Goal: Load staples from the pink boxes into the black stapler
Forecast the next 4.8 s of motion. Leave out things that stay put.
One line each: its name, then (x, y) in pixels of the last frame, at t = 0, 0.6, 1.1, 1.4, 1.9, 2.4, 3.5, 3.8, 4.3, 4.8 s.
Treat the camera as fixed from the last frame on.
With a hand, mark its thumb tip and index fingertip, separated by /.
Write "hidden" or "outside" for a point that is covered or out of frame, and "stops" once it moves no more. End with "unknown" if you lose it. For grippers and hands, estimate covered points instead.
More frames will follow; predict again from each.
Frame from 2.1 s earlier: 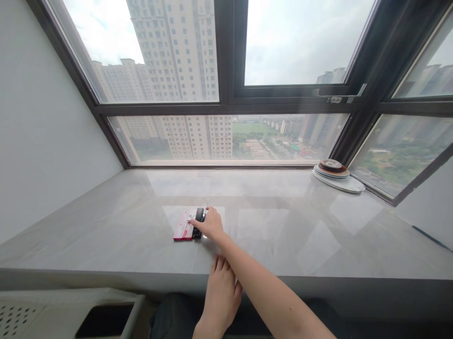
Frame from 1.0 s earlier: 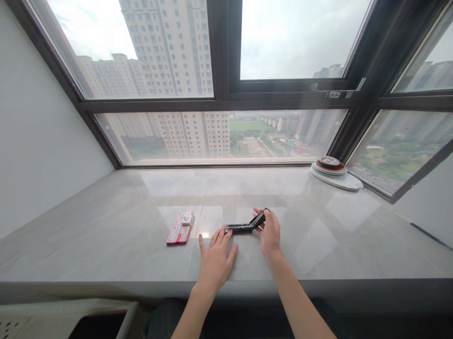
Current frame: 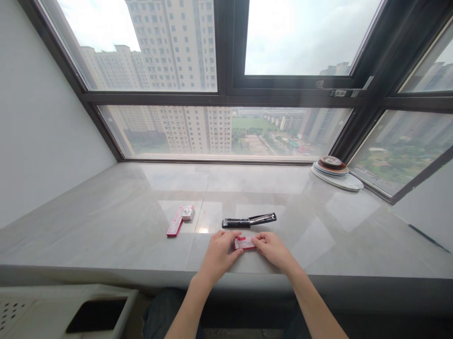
black stapler: (249, 221) (249, 221) (249, 221) (249, 221) (252, 225) (251, 227) (236, 229) (246, 226) (260, 233) (251, 234)
pink staple box: (245, 243) (243, 243) (251, 243) (249, 245) (249, 246) (249, 246) (249, 246) (249, 246) (229, 238) (242, 244)
left hand: (240, 250)/(242, 235) (237, 249)/(239, 231) (236, 243)/(237, 232) (239, 241)/(241, 238) (232, 235)/(230, 228) (232, 238)/(230, 229) (230, 238)/(230, 228) (234, 250)/(254, 240) (224, 247)/(232, 225) (195, 225)/(187, 219)
right hand: (252, 237)/(254, 246) (248, 241)/(245, 243) (264, 248)/(260, 237) (256, 250)/(253, 240) (243, 231)/(241, 230) (243, 228)/(243, 230) (240, 231)/(237, 228) (248, 222)/(247, 221) (261, 227)/(256, 225) (254, 228)/(253, 225)

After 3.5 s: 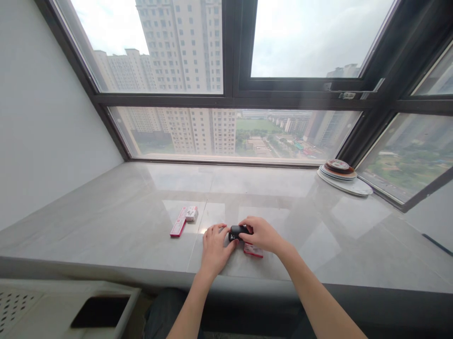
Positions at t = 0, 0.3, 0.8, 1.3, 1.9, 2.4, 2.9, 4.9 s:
black stapler: (240, 232) (250, 229) (263, 237) (254, 238) (255, 239) (254, 239) (255, 239) (303, 222)
pink staple box: (253, 250) (253, 250) (232, 241) (246, 248) (246, 248) (246, 248) (246, 248) hidden
pink staple box: (178, 228) (178, 228) (178, 228) (179, 227) (230, 242) (245, 245) (245, 245) hidden
pink staple box: (183, 214) (183, 214) (183, 214) (183, 214) (183, 214) (183, 214) (194, 239) (298, 228)
small white box: (192, 214) (192, 214) (192, 214) (192, 214) (192, 214) (192, 214) (192, 214) (290, 212)
left hand: (233, 241)/(234, 231) (237, 254)/(258, 244) (227, 250)/(236, 228) (199, 226)/(190, 220) (232, 252)/(232, 233) (214, 218)/(218, 208) (197, 247)/(195, 227) (298, 213)/(293, 210)
right hand: (244, 234)/(241, 231) (252, 226)/(250, 224) (265, 231)/(260, 228) (258, 232)/(257, 229) (257, 233)/(256, 230) (257, 232)/(256, 231) (256, 232)/(255, 231) (302, 239)/(301, 235)

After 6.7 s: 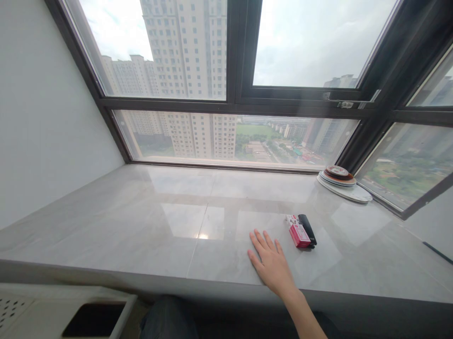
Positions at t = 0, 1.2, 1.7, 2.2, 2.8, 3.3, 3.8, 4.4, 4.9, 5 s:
black stapler: (307, 230) (307, 230) (307, 230) (307, 230) (278, 233) (264, 234) (265, 237) (264, 238) (257, 238) (252, 241)
pink staple box: (299, 234) (299, 234) (299, 234) (299, 234) (270, 238) (241, 233) (212, 219) (202, 241) stops
small white box: (292, 220) (292, 220) (292, 220) (292, 220) (267, 223) (243, 220) stops

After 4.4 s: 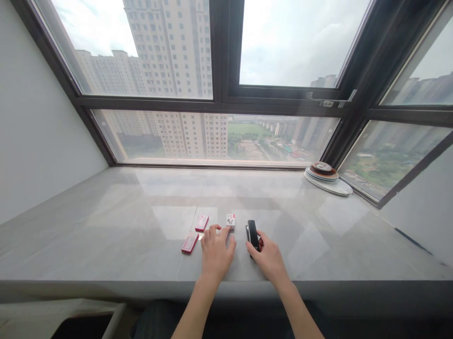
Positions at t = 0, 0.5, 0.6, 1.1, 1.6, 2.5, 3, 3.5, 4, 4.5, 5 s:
black stapler: (253, 235) (246, 236) (240, 239) (252, 237) (252, 238) (251, 237) (249, 239) (252, 238) (234, 238) (240, 235) (247, 224)
pink staple box: (230, 246) (239, 253) (238, 259) (237, 254) (242, 255) (229, 257) (242, 256) (243, 255) (241, 256) (199, 242) hidden
pink staple box: (202, 223) (202, 223) (202, 223) (202, 223) (202, 223) (202, 223) (202, 223) (202, 223) (202, 223) (202, 223) (214, 219)
left hand: (229, 238)/(229, 228) (242, 263)/(242, 246) (242, 266)/(244, 248) (233, 264)/(235, 247) (231, 265)/(232, 251) (229, 264)/(229, 239) (224, 254)/(223, 261) (234, 251)/(234, 248) (242, 257)/(237, 253) (204, 243)/(201, 244) (229, 231)/(221, 216)
right hand: (250, 243)/(253, 233) (253, 241)/(248, 229) (242, 242)/(240, 230) (279, 226)/(270, 233) (251, 249)/(255, 258) (228, 248)/(227, 253) (256, 251)/(258, 260) (272, 235)/(270, 228) (233, 242)/(235, 235) (241, 238)/(243, 233) (243, 215)/(246, 217)

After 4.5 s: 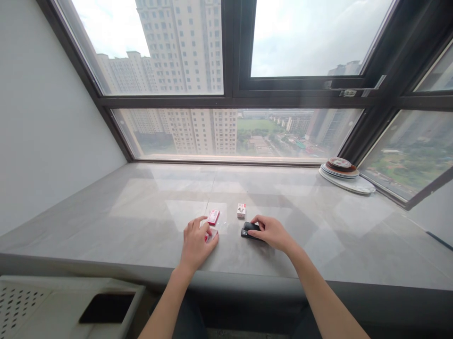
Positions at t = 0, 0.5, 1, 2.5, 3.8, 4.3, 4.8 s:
black stapler: (251, 230) (258, 219) (236, 234) (195, 223) stops
pink staple box: (211, 234) hidden hidden (183, 231) stops
pink staple box: (213, 217) (225, 212) (220, 220) (184, 214) stops
small white box: (241, 211) (241, 211) (228, 222) (191, 215) stops
left hand: (215, 235)/(213, 236) (239, 225)/(232, 210) (229, 233)/(230, 221) unknown
right hand: (252, 232)/(254, 228) (254, 210)/(256, 212) (236, 230)/(231, 229) (262, 240)/(262, 224) (262, 240)/(262, 225) (262, 240)/(262, 225) (256, 236)/(259, 225)

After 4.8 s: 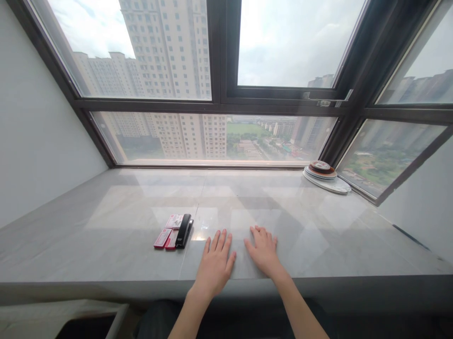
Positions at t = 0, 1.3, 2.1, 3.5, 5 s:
black stapler: (184, 231) (233, 230) (246, 231) (246, 231) (250, 234)
pink staple box: (172, 239) (172, 239) (174, 239) (235, 251) (242, 254)
left hand: (234, 255)/(235, 236) (233, 257)/(230, 239) (190, 248)/(189, 239) (233, 259)/(233, 243) (230, 247)/(227, 239)
right hand: (247, 240)/(249, 229) (231, 225)/(232, 220) (268, 246)/(273, 238) (243, 250)/(241, 251) (235, 239)/(233, 236)

